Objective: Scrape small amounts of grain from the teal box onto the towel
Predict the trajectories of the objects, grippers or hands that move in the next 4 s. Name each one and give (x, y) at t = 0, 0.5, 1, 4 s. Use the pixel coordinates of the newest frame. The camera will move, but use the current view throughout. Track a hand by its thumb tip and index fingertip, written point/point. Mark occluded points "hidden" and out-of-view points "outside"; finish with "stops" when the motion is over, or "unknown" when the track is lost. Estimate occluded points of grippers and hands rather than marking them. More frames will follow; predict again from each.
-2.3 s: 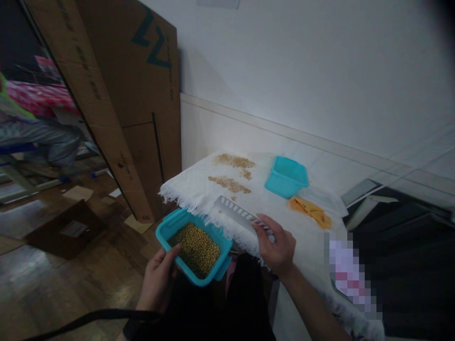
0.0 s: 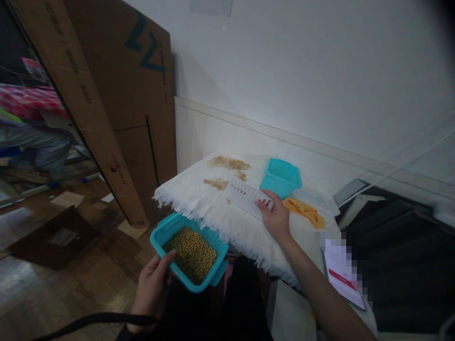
white slotted plastic scraper: (249, 198) (248, 199) (239, 220) (253, 217)
right hand: (258, 200)/(260, 193) (258, 202)/(259, 195) (251, 221)/(247, 214) (262, 222)/(264, 218)

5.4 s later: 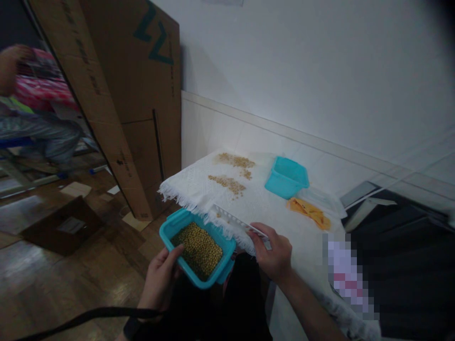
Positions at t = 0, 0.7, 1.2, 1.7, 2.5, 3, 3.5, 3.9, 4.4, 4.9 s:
white slotted plastic scraper: (241, 225) (261, 202) (261, 202) (260, 205) (254, 205) (243, 216) (253, 204) (256, 195) (258, 197) (254, 203)
right hand: (252, 231)/(248, 228) (271, 207)/(273, 206) (270, 206)/(273, 204) (268, 209)/(271, 208) (262, 210)/(264, 208) (254, 220)/(253, 217) (263, 210)/(264, 208) (265, 197)/(265, 196) (266, 199)/(267, 198) (264, 204)/(265, 203)

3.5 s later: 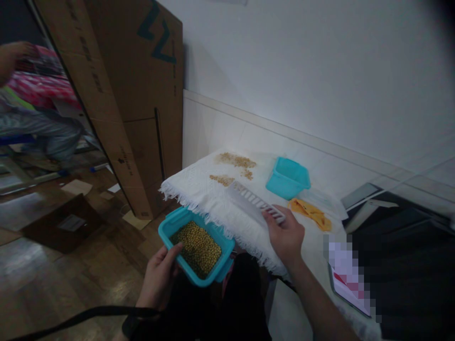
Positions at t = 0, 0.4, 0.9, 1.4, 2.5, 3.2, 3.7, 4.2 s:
white slotted plastic scraper: (254, 204) (257, 196) (259, 197) (255, 203) (253, 208) (250, 216) (249, 197) (241, 195)
right hand: (264, 210)/(265, 208) (266, 197)/(266, 196) (267, 199)/(268, 198) (265, 204)/(266, 203) (263, 212)/(264, 211) (261, 221)/(262, 219) (258, 201)/(259, 199) (251, 199)/(251, 198)

